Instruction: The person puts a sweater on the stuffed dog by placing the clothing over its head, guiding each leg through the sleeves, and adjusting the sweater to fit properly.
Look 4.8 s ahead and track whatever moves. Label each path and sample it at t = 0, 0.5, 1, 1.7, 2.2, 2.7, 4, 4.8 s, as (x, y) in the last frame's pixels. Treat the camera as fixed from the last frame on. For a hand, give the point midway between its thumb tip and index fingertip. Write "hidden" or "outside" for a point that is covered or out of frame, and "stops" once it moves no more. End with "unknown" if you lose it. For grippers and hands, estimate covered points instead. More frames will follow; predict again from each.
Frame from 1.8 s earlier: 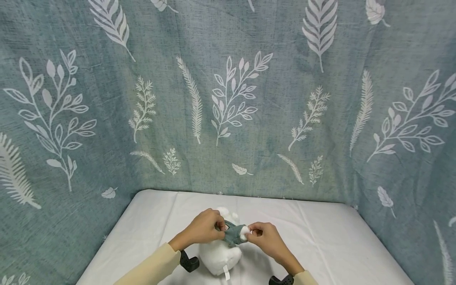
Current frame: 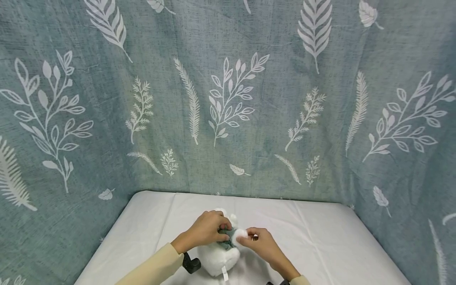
small green sweater: (227, 238) (229, 238) (230, 238) (239, 239) (236, 231) (230, 230) (226, 224) (224, 228)
left hand: (235, 232) (229, 230) (234, 228) (235, 224) (234, 232) (225, 234) (223, 224) (226, 224)
right hand: (244, 235) (247, 239) (249, 240) (254, 245) (257, 245) (250, 235) (230, 232) (230, 230)

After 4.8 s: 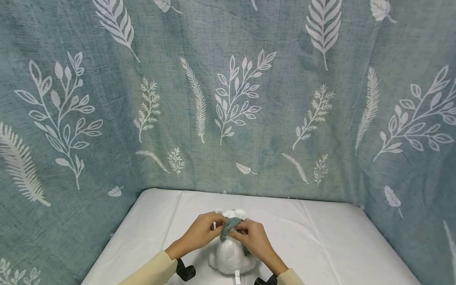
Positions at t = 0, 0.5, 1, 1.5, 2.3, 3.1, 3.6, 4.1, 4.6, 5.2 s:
left hand: (232, 222) (232, 223) (230, 225) (226, 221) (226, 222) (225, 221) (225, 221) (227, 222) (220, 221) (219, 221)
right hand: (236, 229) (236, 229) (240, 228) (245, 238) (245, 236) (241, 237) (239, 244) (233, 228) (241, 231) (247, 220)

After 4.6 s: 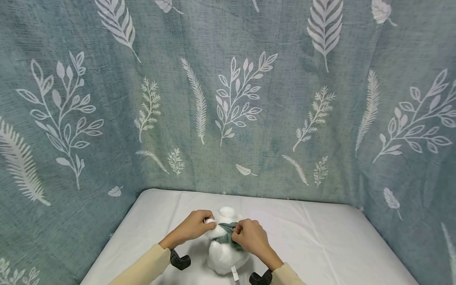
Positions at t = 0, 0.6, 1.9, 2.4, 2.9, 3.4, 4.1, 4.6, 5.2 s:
white stuffed dog: (226, 242) (225, 241) (228, 225) (230, 222) (230, 228) (229, 233) (229, 235) (229, 235) (230, 239)
small green sweater: (227, 234) (226, 232) (227, 238) (230, 237) (228, 244) (228, 251) stops
left hand: (219, 222) (219, 222) (227, 224) (228, 221) (227, 229) (229, 230) (228, 232) (226, 213) (245, 212)
right hand: (241, 232) (247, 221) (241, 224) (245, 219) (243, 225) (241, 231) (243, 232) (248, 231) (251, 231)

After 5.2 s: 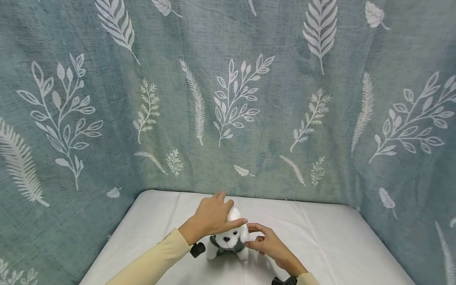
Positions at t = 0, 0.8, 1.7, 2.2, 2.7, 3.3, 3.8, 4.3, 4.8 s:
left hand: (243, 211) (241, 217) (242, 214) (235, 222) (229, 225) (233, 224) (229, 224) stops
right hand: (249, 230) (249, 229) (250, 229) (251, 227) (246, 229) (240, 235) (251, 244) (242, 231) (247, 236)

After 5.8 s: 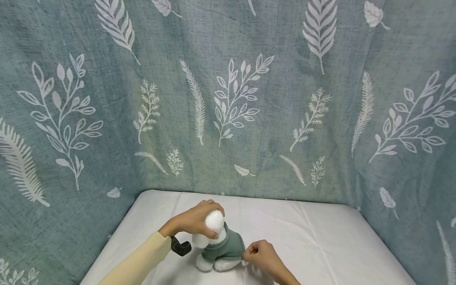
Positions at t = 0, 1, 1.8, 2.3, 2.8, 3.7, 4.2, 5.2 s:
white stuffed dog: (219, 241) (218, 242) (218, 242) (217, 242) (218, 241) (216, 237) (217, 237) (228, 226)
left hand: (226, 223) (227, 224) (227, 224) (228, 224) (227, 223) (211, 207) (221, 223) (226, 220)
right hand: (250, 254) (249, 236) (230, 232) (240, 251) (243, 256) (224, 254) (218, 253) (239, 232)

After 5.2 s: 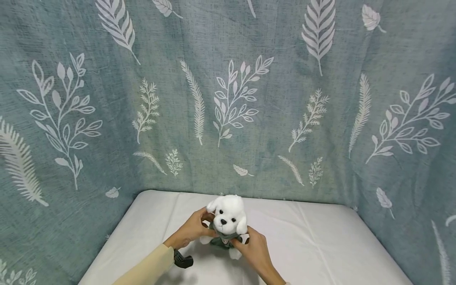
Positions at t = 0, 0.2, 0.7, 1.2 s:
white stuffed dog: (227, 226) (228, 224) (237, 221) (240, 224)
small green sweater: (224, 239) (227, 239) (236, 237) (238, 240)
left hand: (225, 220) (229, 222) (237, 218) (238, 222)
right hand: (238, 232) (242, 228) (251, 225) (253, 227)

